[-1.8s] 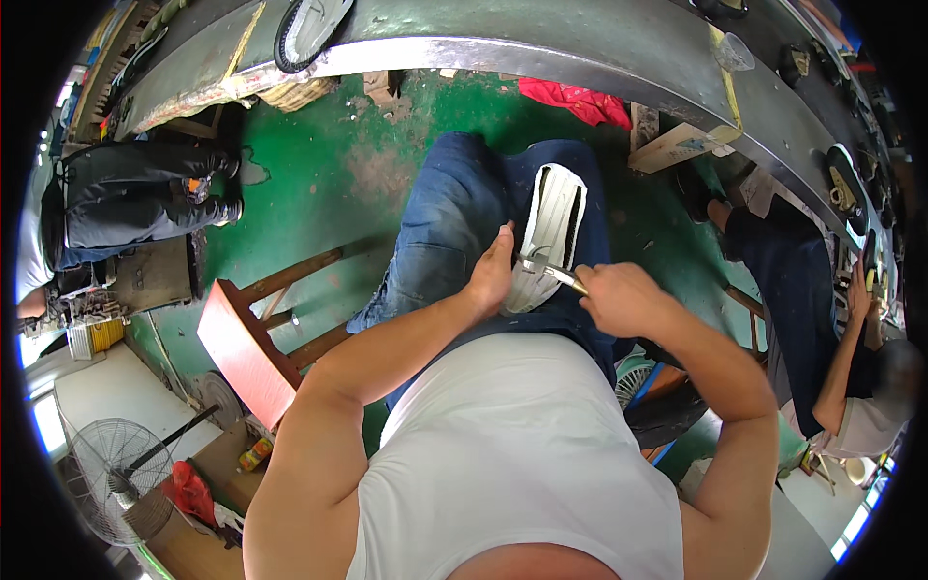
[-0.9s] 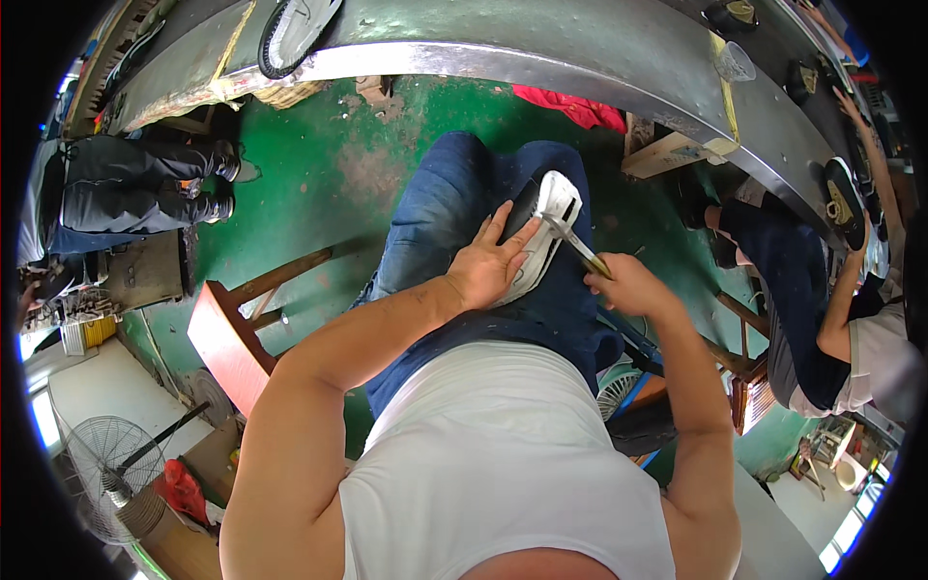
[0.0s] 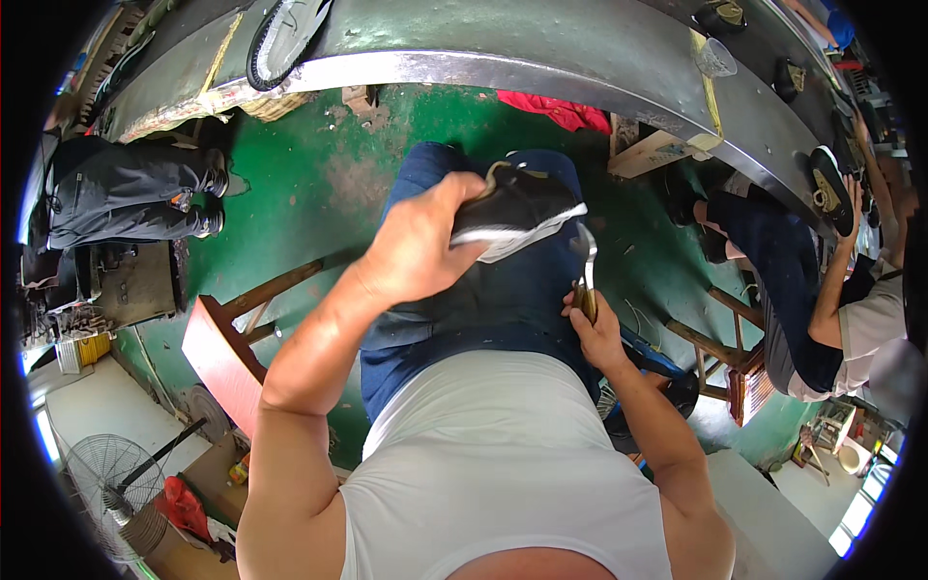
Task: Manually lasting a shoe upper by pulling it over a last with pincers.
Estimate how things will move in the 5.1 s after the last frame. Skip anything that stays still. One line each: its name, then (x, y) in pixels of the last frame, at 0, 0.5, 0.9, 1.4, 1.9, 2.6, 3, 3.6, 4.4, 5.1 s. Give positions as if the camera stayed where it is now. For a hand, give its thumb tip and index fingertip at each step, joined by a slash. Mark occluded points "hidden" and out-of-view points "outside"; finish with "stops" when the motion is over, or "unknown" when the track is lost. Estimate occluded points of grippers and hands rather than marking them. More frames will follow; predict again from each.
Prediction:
black shoe upper on a last with white insole: (513, 212) (522, 249) (528, 252) (530, 255) (513, 245) (523, 248) (518, 250) (511, 251) (521, 251) (522, 255)
metal lasting pincers: (587, 273) (585, 270) (558, 268) (570, 243) (536, 261) (575, 223) (552, 221) (536, 278) (541, 317) (546, 282)
left hand: (481, 248)/(485, 188) (526, 243)/(515, 218) (510, 244)/(504, 235) (509, 200)/(528, 217) (498, 211)/(515, 212) (523, 217)/(523, 214) (528, 226)/(525, 216) (523, 223)/(520, 221) (518, 249)/(502, 218) (512, 304)/(486, 235)
right hand: (572, 307)/(572, 298) (581, 303)/(581, 296) (575, 298)/(579, 267) (580, 268)/(599, 274) (530, 282)/(542, 292) (581, 234)/(572, 260) (555, 238)/(570, 250) (553, 299)/(554, 279) (561, 333)/(575, 328) (554, 300)/(563, 299)

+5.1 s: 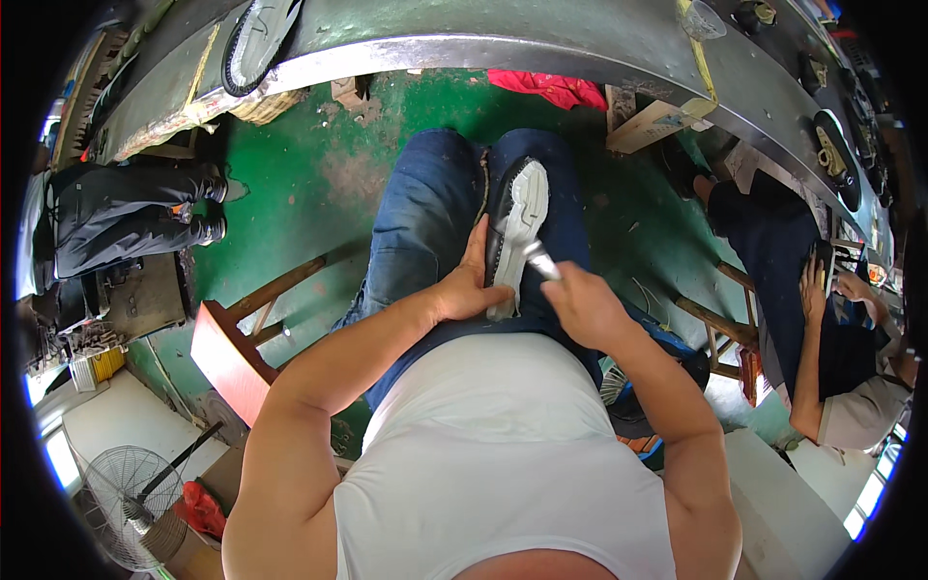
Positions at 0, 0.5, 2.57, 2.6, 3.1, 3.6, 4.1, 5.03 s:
black shoe upper on a last with white insole: (513, 235) (496, 233) outside stops
black shoe upper on a last with white insole: (261, 39) (261, 39) (448, 234) (447, 235) (469, 242) (493, 234) (506, 233) (500, 221)
metal lasting pincers: (541, 261) (564, 267) (580, 248) (569, 251) (527, 247) (541, 225) (568, 219) (556, 180)
left hand: (509, 286)/(479, 217) (482, 263)/(470, 216) (441, 190)/(410, 136) (445, 194)/(422, 142) (475, 205)/(472, 142) (495, 208)/(509, 142) (527, 178)/(527, 145) (526, 149)/(516, 137)
right hand: (550, 280)/(560, 278) (570, 270)/(558, 293) (570, 281)/(564, 264) (562, 285)/(556, 269) (527, 271)/(511, 270) (555, 238)/(533, 239) (561, 235)/(556, 246) (533, 202)/(546, 194)

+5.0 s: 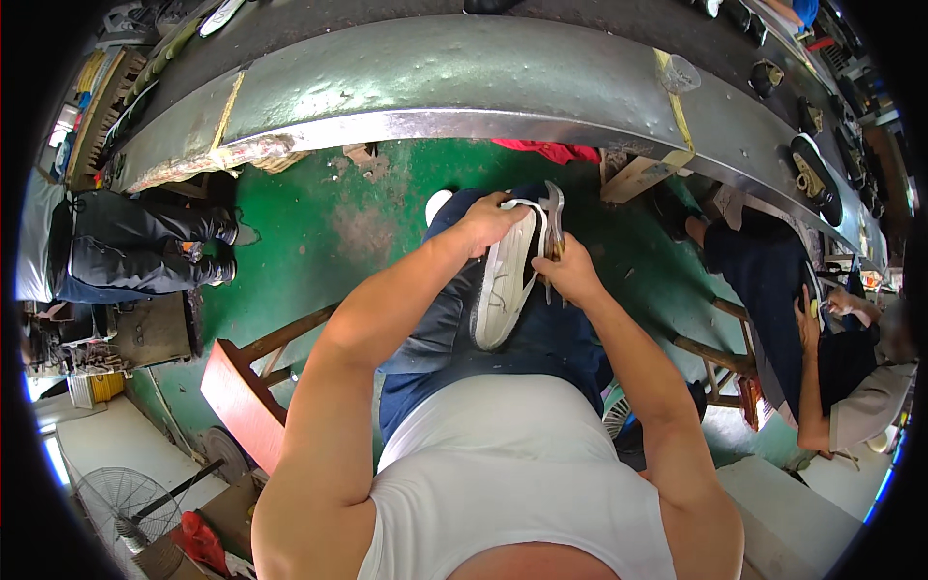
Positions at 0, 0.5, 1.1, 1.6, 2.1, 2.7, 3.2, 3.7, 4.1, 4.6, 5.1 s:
black shoe upper on a last with white insole: (505, 275) (512, 311) (529, 295) (513, 315) (521, 277) (507, 278) (501, 265) (512, 249) (508, 280) (516, 288) (529, 286)
metal lasting pincers: (554, 236) (561, 263) hidden hidden (549, 345) (549, 345) (549, 345) (553, 348) (594, 286) (566, 250) (545, 307)
left hand: (527, 209)/(517, 198) (507, 336)/(508, 272) (513, 336)/(524, 270) (486, 265)/(494, 253) (511, 305)/(514, 253) (504, 300)/(496, 252) (501, 291)/(479, 217) (518, 257)/(497, 208) (486, 264)/(491, 271) (497, 304)/(517, 269) (505, 328)/(501, 273)
right hand: (534, 257)/(545, 249) (536, 294)/(542, 274) (542, 272)/(506, 284) (532, 291)/(501, 303) (549, 263)/(538, 273) (519, 258)/(504, 237) (506, 296)/(506, 230) (563, 379)/(573, 339) (576, 313)/(581, 305) (546, 281)/(550, 274) (571, 329)/(563, 291)

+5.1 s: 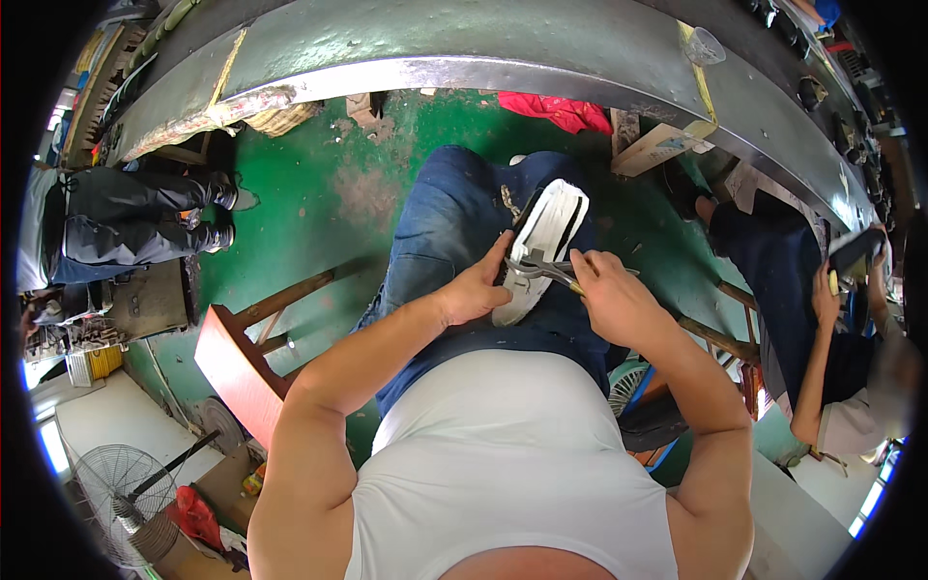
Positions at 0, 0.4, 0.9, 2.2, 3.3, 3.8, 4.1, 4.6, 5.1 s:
black shoe upper on a last with white insole: (539, 251) (524, 241) (533, 239) (513, 184) (533, 249) (517, 253) stops
metal lasting pincers: (557, 273) (532, 282) (568, 248) (607, 252) (566, 261) (547, 251) (546, 259) (596, 249) (581, 241)
left hand: (514, 294)/(510, 236) (482, 224)/(496, 226) (517, 244)/(523, 211) (528, 168)/(505, 123) (524, 242)/(510, 250) (496, 213)/(510, 214) (523, 222)/(515, 208) (543, 226)/(524, 211) (539, 233)/(510, 210)
right hand: (583, 298)/(576, 257) (548, 305)/(555, 289) (581, 273)/(582, 258) (590, 283)/(587, 262) (580, 296)/(581, 295) (557, 274)/(569, 275) (543, 287)/(549, 298) (611, 278)/(600, 278) (585, 264)/(595, 273)

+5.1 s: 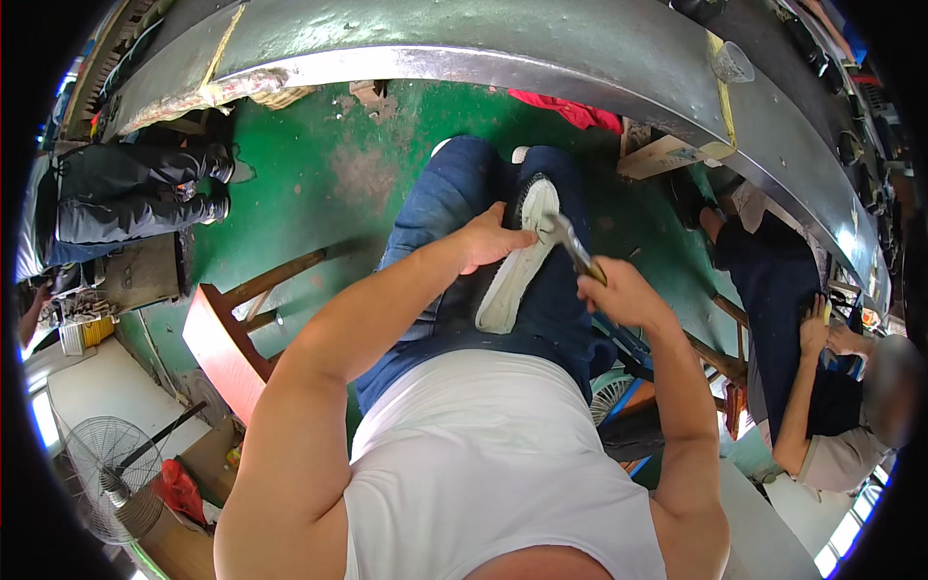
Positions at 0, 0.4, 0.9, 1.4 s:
metal lasting pincers: (577, 252) (541, 288) (555, 308) (541, 324)
left hand: (534, 237)/(507, 208) (536, 233)/(509, 215) (523, 272)/(509, 214) (522, 272)/(500, 214)
right hand: (578, 277)/(588, 286) (561, 308)/(562, 283) (573, 327)/(579, 319) (565, 342)/(573, 330)

